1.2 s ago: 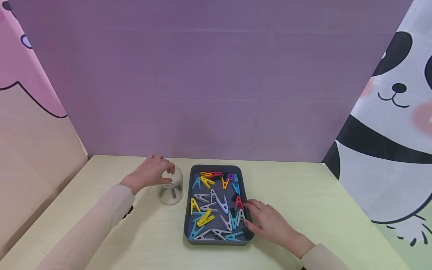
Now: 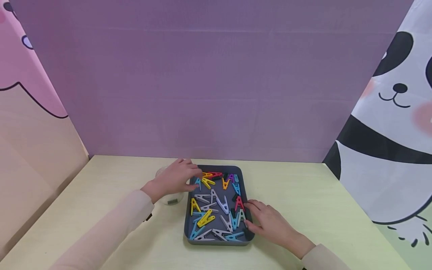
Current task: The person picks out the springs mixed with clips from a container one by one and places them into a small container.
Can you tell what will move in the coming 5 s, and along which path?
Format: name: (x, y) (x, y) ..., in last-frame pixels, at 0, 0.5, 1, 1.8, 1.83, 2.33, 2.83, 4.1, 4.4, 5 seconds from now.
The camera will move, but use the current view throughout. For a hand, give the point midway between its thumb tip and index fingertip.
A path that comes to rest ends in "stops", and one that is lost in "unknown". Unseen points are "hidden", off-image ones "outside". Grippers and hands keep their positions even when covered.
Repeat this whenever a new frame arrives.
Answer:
small black coil spring: (233, 213) (233, 213) (233, 213) (232, 209) (232, 209) (231, 208) (231, 209) (231, 207) stops
left hand: (209, 182) (226, 198) (238, 205) (243, 209) (243, 209) (242, 210) (243, 210) (242, 208) stops

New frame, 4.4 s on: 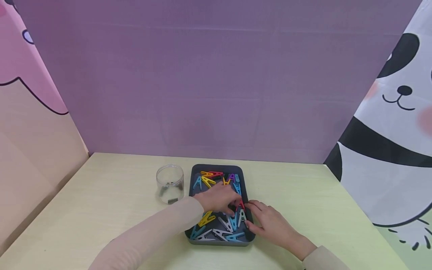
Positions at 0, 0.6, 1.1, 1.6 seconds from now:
small black coil spring: (232, 207) (230, 205) (223, 198) hidden
left hand: (244, 209) (242, 207) (235, 200) unknown

